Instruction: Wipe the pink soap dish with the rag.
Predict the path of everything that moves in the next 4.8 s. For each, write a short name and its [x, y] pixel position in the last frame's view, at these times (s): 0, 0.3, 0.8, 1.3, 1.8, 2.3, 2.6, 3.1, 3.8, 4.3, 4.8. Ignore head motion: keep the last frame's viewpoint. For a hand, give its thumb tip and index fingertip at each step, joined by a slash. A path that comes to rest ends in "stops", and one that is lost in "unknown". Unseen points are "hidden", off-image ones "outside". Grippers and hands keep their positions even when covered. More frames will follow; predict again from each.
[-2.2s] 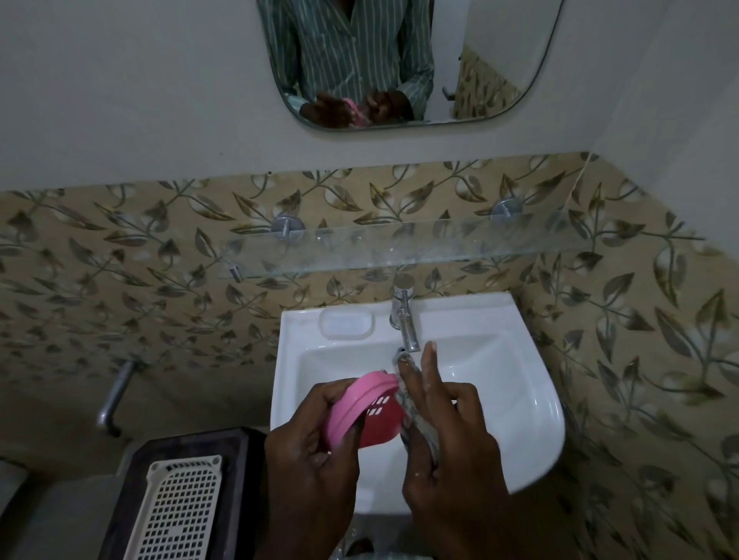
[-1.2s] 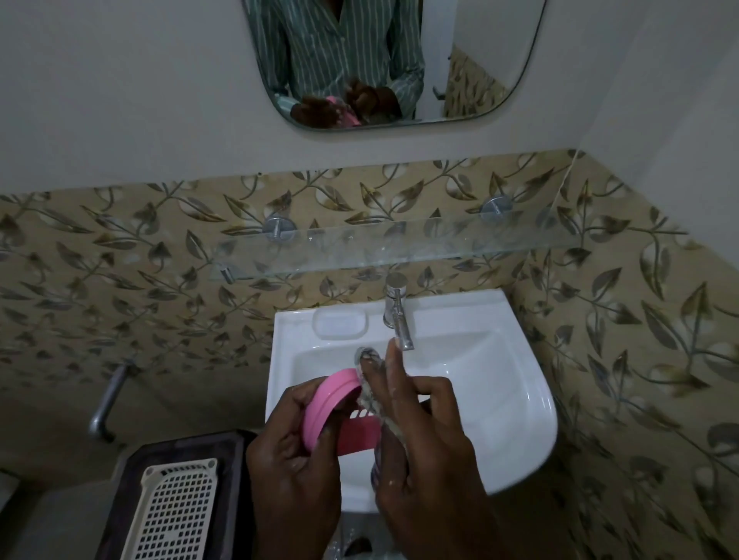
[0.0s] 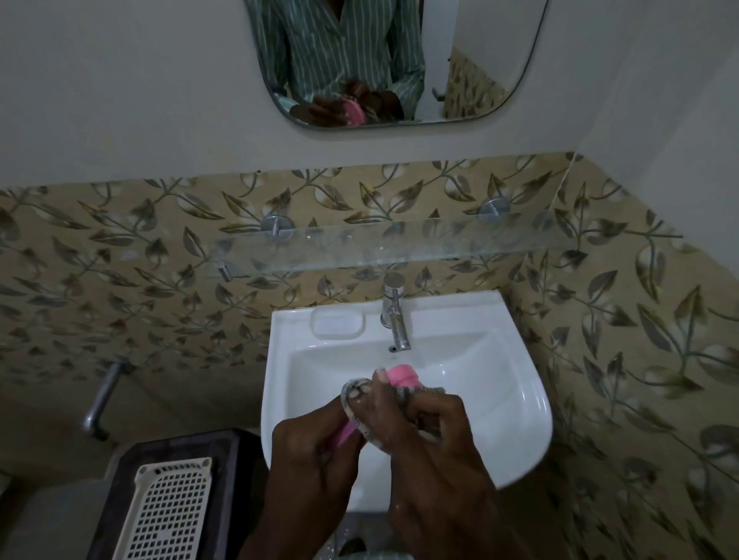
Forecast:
pink soap dish: [390, 383] [372, 403] [382, 416] [368, 416] [365, 408] [338, 428] [314, 415] [290, 421] [285, 418] [321, 408] [321, 419]
grey checked rag: [372, 413] [441, 421] [410, 475] [412, 458] [406, 427] [350, 414] [302, 425] [330, 429] [330, 371] [364, 363] [359, 385]
left hand: [373, 408]/[388, 398] [354, 420]/[371, 386] [389, 418]/[381, 375] [394, 395]/[345, 349] [324, 363]/[359, 379] [317, 371]/[362, 382] [297, 356]/[345, 375] [282, 349]/[326, 380] [277, 339]/[323, 365] [304, 336]/[345, 349] [313, 338]/[357, 359]
right hand: [366, 435]/[372, 373] [419, 418]/[448, 340] [391, 416]/[412, 356] [392, 405]/[418, 374] [383, 404]/[381, 386] [342, 452]/[315, 416] [303, 457]/[280, 429] [320, 411]/[299, 365] [318, 396]/[298, 358] [340, 401]/[340, 369] [345, 433]/[324, 375]

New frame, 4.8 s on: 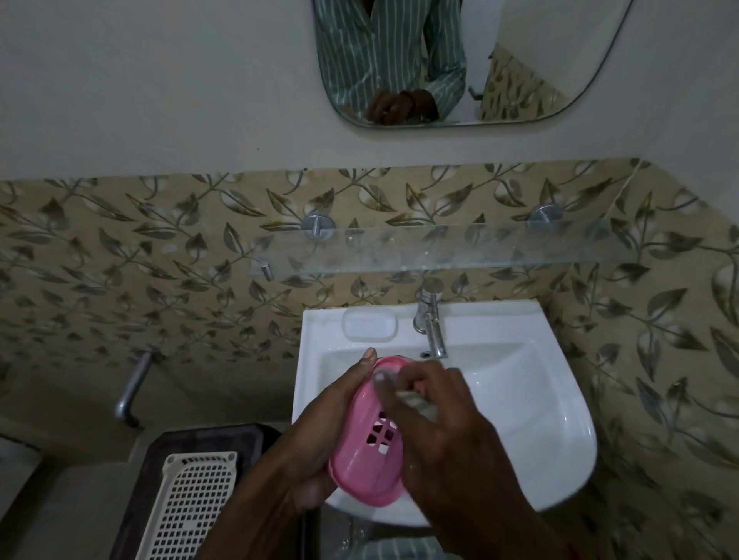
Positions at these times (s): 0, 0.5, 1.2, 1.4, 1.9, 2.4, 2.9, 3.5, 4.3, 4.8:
pink soap dish: [373, 434] [374, 417] [387, 415] [377, 395] [389, 398] [379, 418] [381, 412] [384, 413] [380, 406] [371, 349]
grey checked rag: [413, 401] [417, 453] [428, 434] [407, 448] [371, 435] [418, 461] [389, 429] [391, 432] [402, 403] [368, 456]
left hand: [366, 349]/[409, 372] [361, 339]/[403, 357] [364, 350]/[406, 358] [343, 336]/[387, 349] [359, 339]/[409, 367] [377, 342]/[416, 378] [377, 345]/[419, 378] [380, 346]/[424, 382] [389, 335]/[427, 372] [330, 303]/[381, 317]
right hand: [397, 450]/[377, 388] [415, 376]/[397, 380] [432, 381]/[411, 379] [400, 414]/[383, 383] [365, 464]/[346, 416] [406, 461]/[380, 397] [385, 467]/[353, 425] [388, 473]/[354, 432] [401, 434]/[372, 410] [357, 435]/[328, 426]

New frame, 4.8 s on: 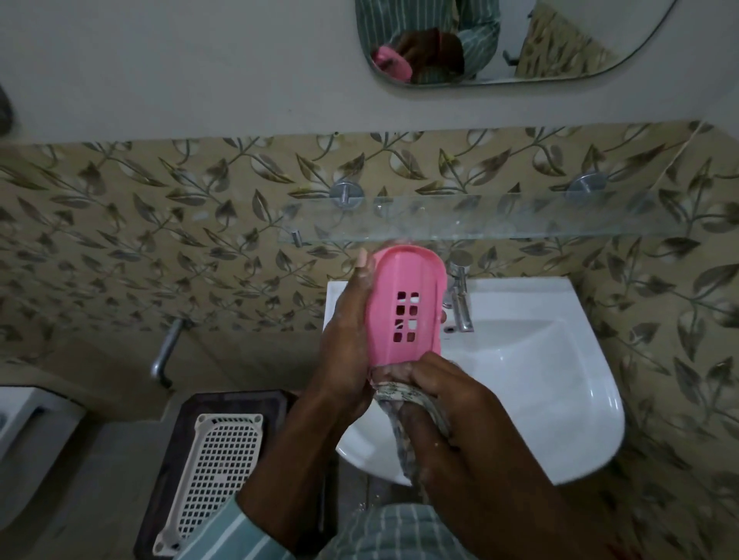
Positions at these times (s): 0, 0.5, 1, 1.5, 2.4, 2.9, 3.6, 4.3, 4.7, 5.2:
pink soap dish: [405, 312] [396, 323] [391, 316] [395, 332] [401, 340] [399, 351] [403, 385] [400, 352] [394, 378] [403, 389]
grey checked rag: [406, 410] [442, 351] [413, 406] [423, 416] [433, 398] [444, 366] [427, 336] [444, 390] [425, 413] [451, 410]
left hand: [367, 263]/[415, 282] [356, 276]/[418, 289] [343, 281]/[411, 287] [345, 296]/[422, 296] [350, 299]/[415, 306] [347, 306]/[410, 309] [388, 313]/[437, 322] [346, 308]/[411, 309] [396, 313]/[445, 327] [382, 318]/[433, 337]
right hand: [395, 391]/[367, 380] [465, 383]/[433, 357] [399, 401]/[374, 380] [413, 422]/[390, 383] [419, 406]/[408, 379] [413, 360]/[420, 350] [404, 348]/[401, 312] [408, 378]/[418, 355] [396, 352]/[400, 310] [425, 396]/[414, 338]

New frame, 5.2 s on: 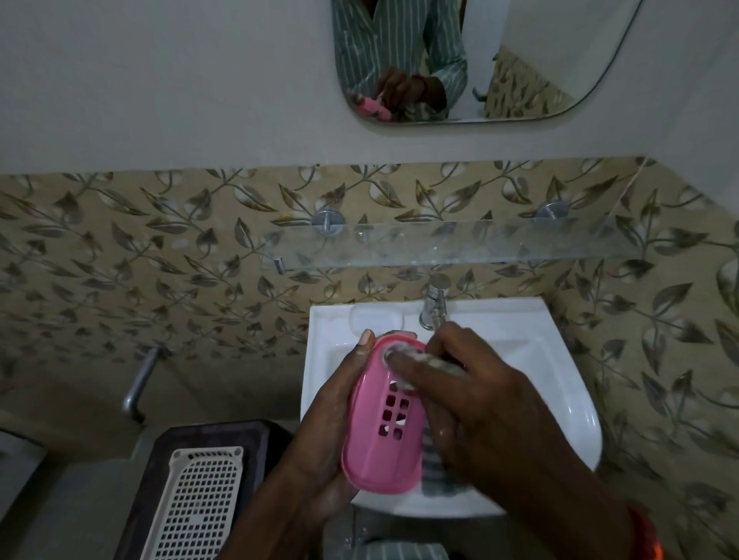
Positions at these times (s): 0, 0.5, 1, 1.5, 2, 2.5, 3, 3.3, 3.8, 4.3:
pink soap dish: [387, 415] [381, 423] [386, 405] [372, 405] [398, 381] [390, 411] [402, 421] [404, 407] [405, 408] [404, 377]
grey checked rag: [434, 433] [438, 366] [398, 460] [450, 394] [389, 462] [447, 410] [452, 395] [455, 390] [482, 383] [470, 350]
left hand: [365, 344]/[415, 361] [365, 338]/[410, 361] [371, 331]/[416, 367] [355, 326]/[401, 354] [381, 326]/[411, 351] [367, 345]/[414, 358] [415, 354]/[425, 327] [414, 373]/[415, 328] [405, 372]/[421, 391] [368, 321]/[418, 342]
right hand: [409, 420]/[396, 363] [420, 416]/[402, 371] [354, 479]/[375, 438] [450, 438]/[419, 411] [376, 456]/[344, 445] [449, 367]/[452, 345] [444, 366]/[412, 342] [428, 396]/[411, 349] [461, 374]/[455, 354] [464, 333]/[466, 285]

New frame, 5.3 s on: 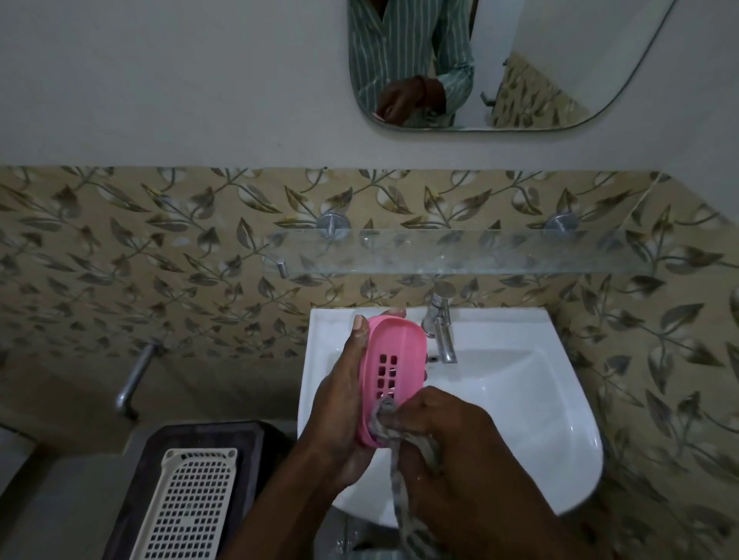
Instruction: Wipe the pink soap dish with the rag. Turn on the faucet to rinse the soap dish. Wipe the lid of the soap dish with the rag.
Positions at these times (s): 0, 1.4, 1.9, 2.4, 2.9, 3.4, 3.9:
pink soap dish: [393, 375] [310, 404] [412, 420] [501, 455] [482, 423] [469, 356] [460, 337]
grey checked rag: [404, 456] [401, 374] [476, 400] [488, 376] [505, 342] [442, 407] [430, 359]
white soap dish lid: hidden [379, 321] [402, 380] [451, 416] [430, 397] [427, 386] [422, 392]
left hand: [356, 328]/[402, 335] [295, 375]/[318, 379] [367, 331]/[404, 358] [437, 377]/[462, 383] [410, 361]/[432, 361] [406, 331]/[447, 351] [422, 326]/[454, 341]
right hand: [387, 439]/[369, 407] [395, 332]/[401, 340] [436, 353]/[460, 369] [457, 381]/[474, 368] [482, 357]/[486, 303] [430, 427]/[422, 384] [417, 416]/[429, 362]

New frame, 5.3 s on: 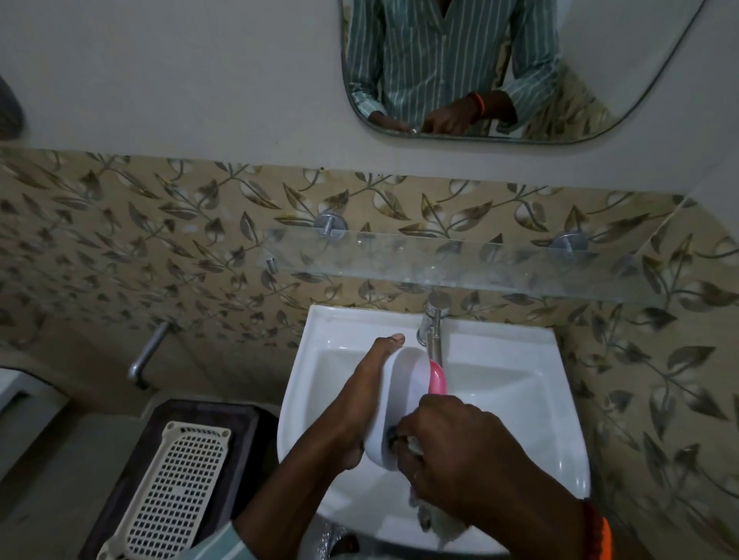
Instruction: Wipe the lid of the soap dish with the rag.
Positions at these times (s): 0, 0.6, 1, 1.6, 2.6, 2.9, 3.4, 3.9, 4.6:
pink soap dish: [436, 380] [427, 472] [432, 430] [439, 371] [392, 397] [401, 371] [415, 332] [392, 338] [396, 341]
grey checked rag: [433, 508] [418, 392] [414, 401] [399, 452] [454, 422] [444, 426] [436, 433] [449, 440] [420, 392]
white soap dish lid: [398, 402] [398, 429] [397, 409] [396, 380] [413, 394] [400, 398] [390, 390] [401, 414] [399, 436]
right hand: [395, 446]/[398, 440] [423, 397]/[425, 389] [418, 385]/[413, 373] [382, 400]/[374, 400] [415, 382]/[433, 349] [424, 349]/[416, 324] [410, 387]/[405, 352] [433, 364]/[420, 354] [396, 403]/[382, 372]

